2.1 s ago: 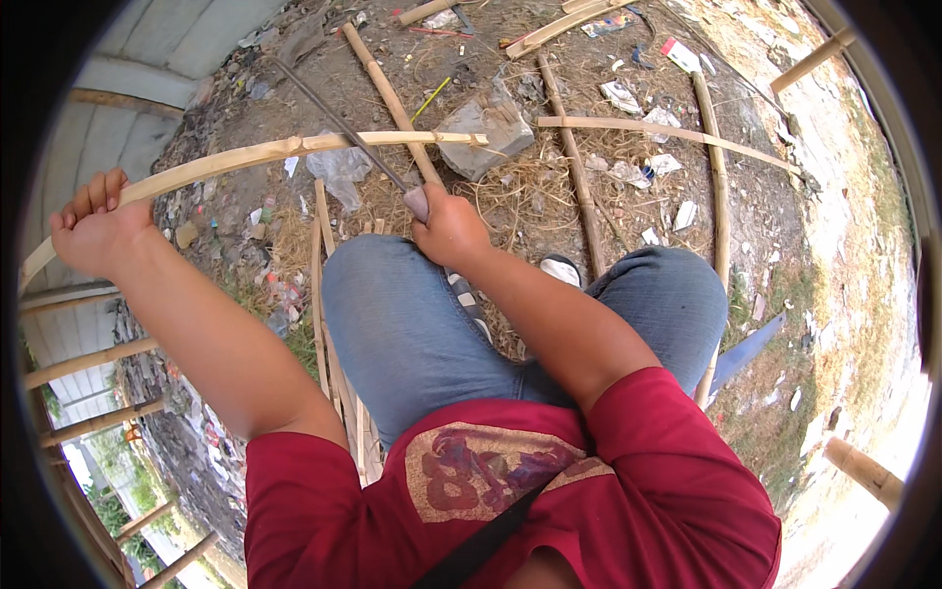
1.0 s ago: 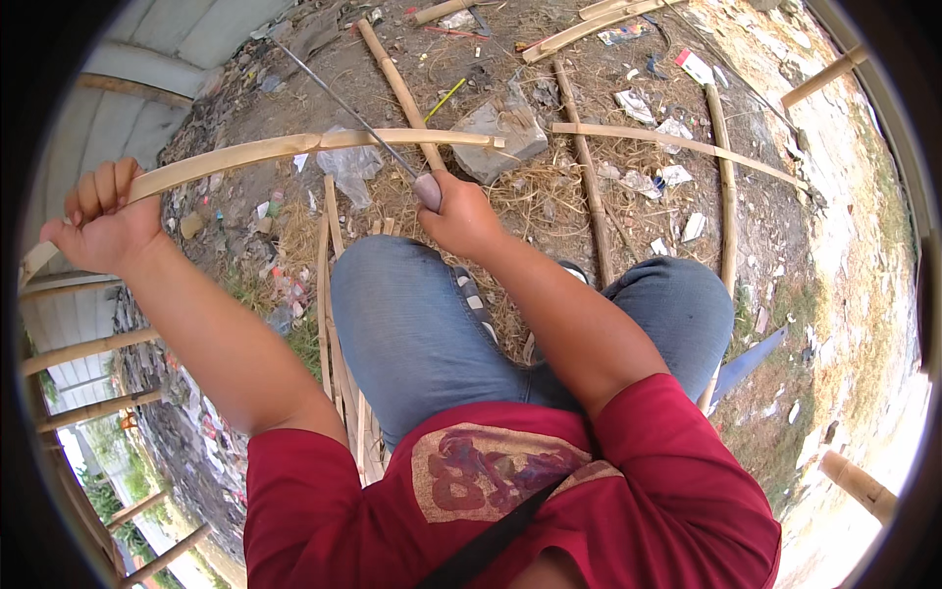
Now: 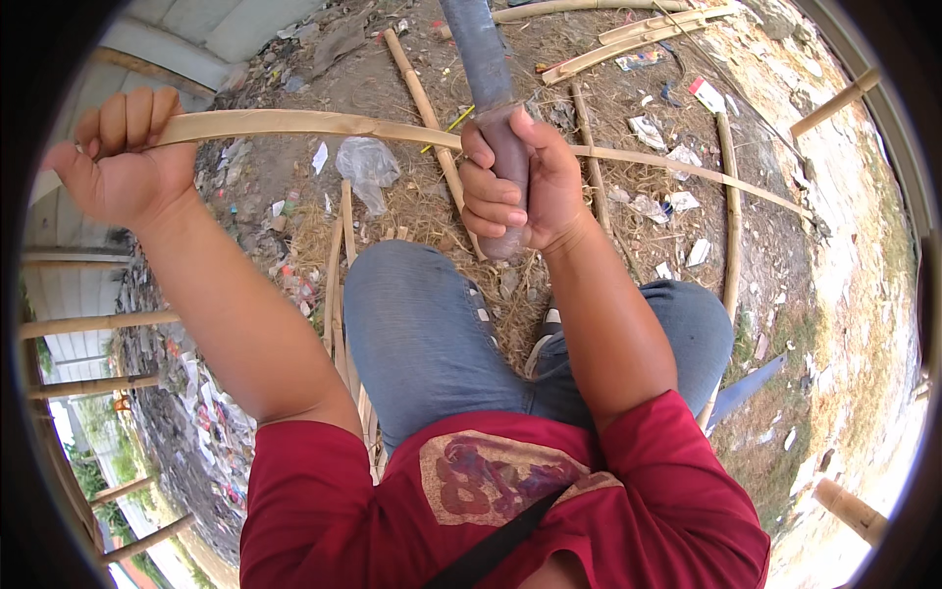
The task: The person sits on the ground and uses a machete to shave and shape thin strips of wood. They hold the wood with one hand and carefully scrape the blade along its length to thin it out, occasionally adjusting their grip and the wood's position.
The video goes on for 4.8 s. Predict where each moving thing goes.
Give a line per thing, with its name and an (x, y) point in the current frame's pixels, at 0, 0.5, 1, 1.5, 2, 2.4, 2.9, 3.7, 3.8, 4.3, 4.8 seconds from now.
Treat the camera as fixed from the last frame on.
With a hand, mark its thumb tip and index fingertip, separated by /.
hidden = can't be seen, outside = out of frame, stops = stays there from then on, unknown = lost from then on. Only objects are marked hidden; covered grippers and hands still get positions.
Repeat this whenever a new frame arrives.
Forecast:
machete with brownish handle: (484, 66) (340, 108) (359, 114) (375, 104) (384, 109) (380, 114) (357, 105) (401, 129) (384, 126) (377, 122) (462, 152)
long pale bamboo strip: (302, 122) (278, 98) (262, 100) (270, 85) (284, 80) (256, 85) (265, 79) (252, 92) (250, 92) (244, 103) (251, 103)
right hand: (523, 106)/(490, 160) (408, 211)/(420, 197) (423, 219)/(432, 201) (439, 214)/(449, 199) (448, 214)/(455, 192) (462, 210)/(470, 183) (436, 224)/(443, 201) (430, 195)/(433, 219) (420, 202)/(433, 217) (420, 211)/(446, 212) (478, 201)/(500, 208)

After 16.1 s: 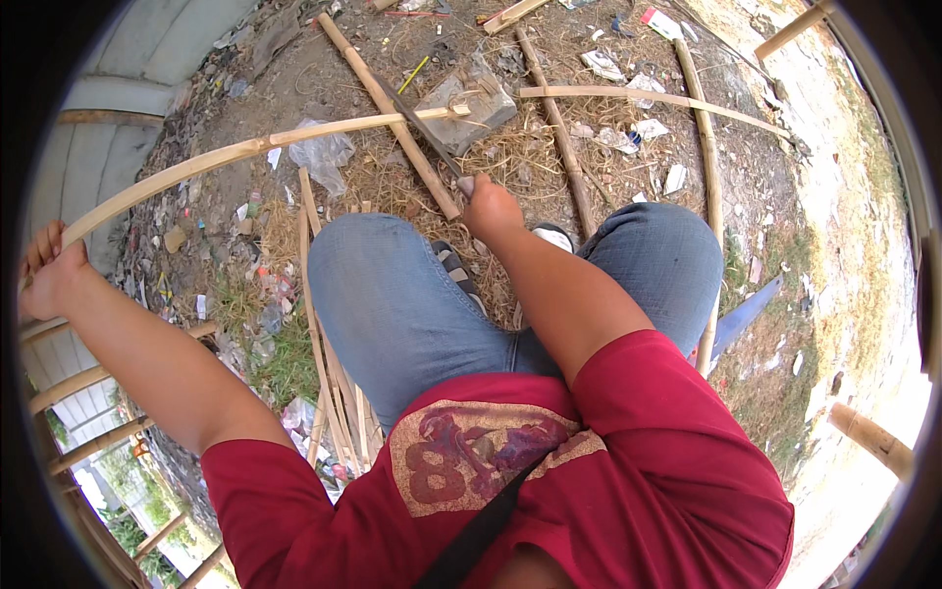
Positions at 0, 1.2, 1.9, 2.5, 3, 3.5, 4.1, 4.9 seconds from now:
machete with brownish handle: (427, 135) (473, 136) (305, 123) (293, 105) (290, 84) (372, 76) (336, 81) (335, 91)
long pale bamboo strip: (250, 147) (244, 187) (200, 159) (209, 134) (222, 111) (238, 87) (184, 98) (201, 106)
right hand: (466, 197)/(477, 190) (486, 192)/(496, 192) (369, 186)/(398, 169) (366, 185)/(388, 164) (381, 146)/(395, 124) (422, 144)/(450, 130) (388, 163)/(406, 154) (396, 160)/(414, 146)

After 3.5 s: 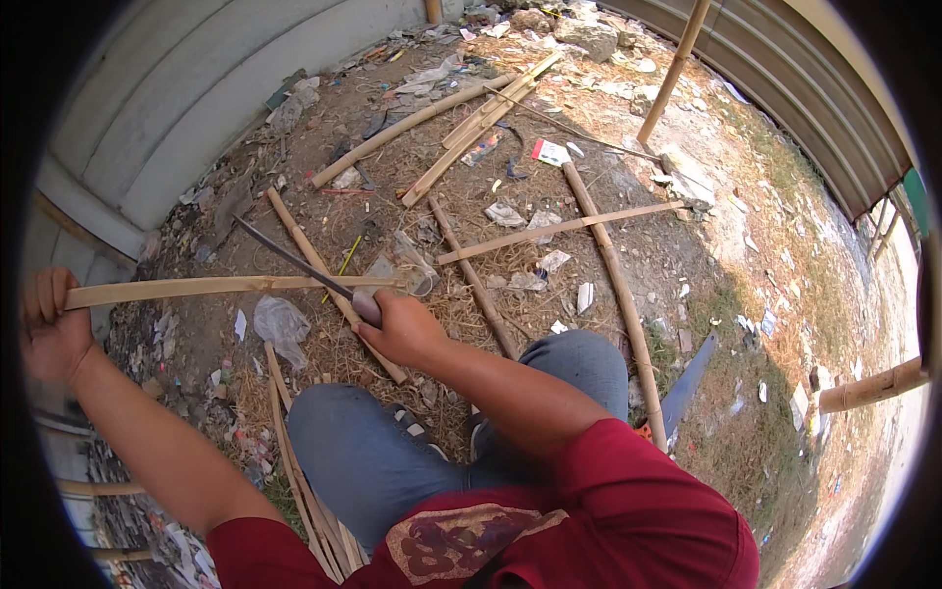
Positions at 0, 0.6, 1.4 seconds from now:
machete with brownish handle: (316, 275) (290, 281) (291, 290)
long pale bamboo strip: (221, 284) (185, 290) (193, 292)
right hand: (361, 329)/(380, 315) (338, 348)/(350, 338) (343, 345)/(355, 332)

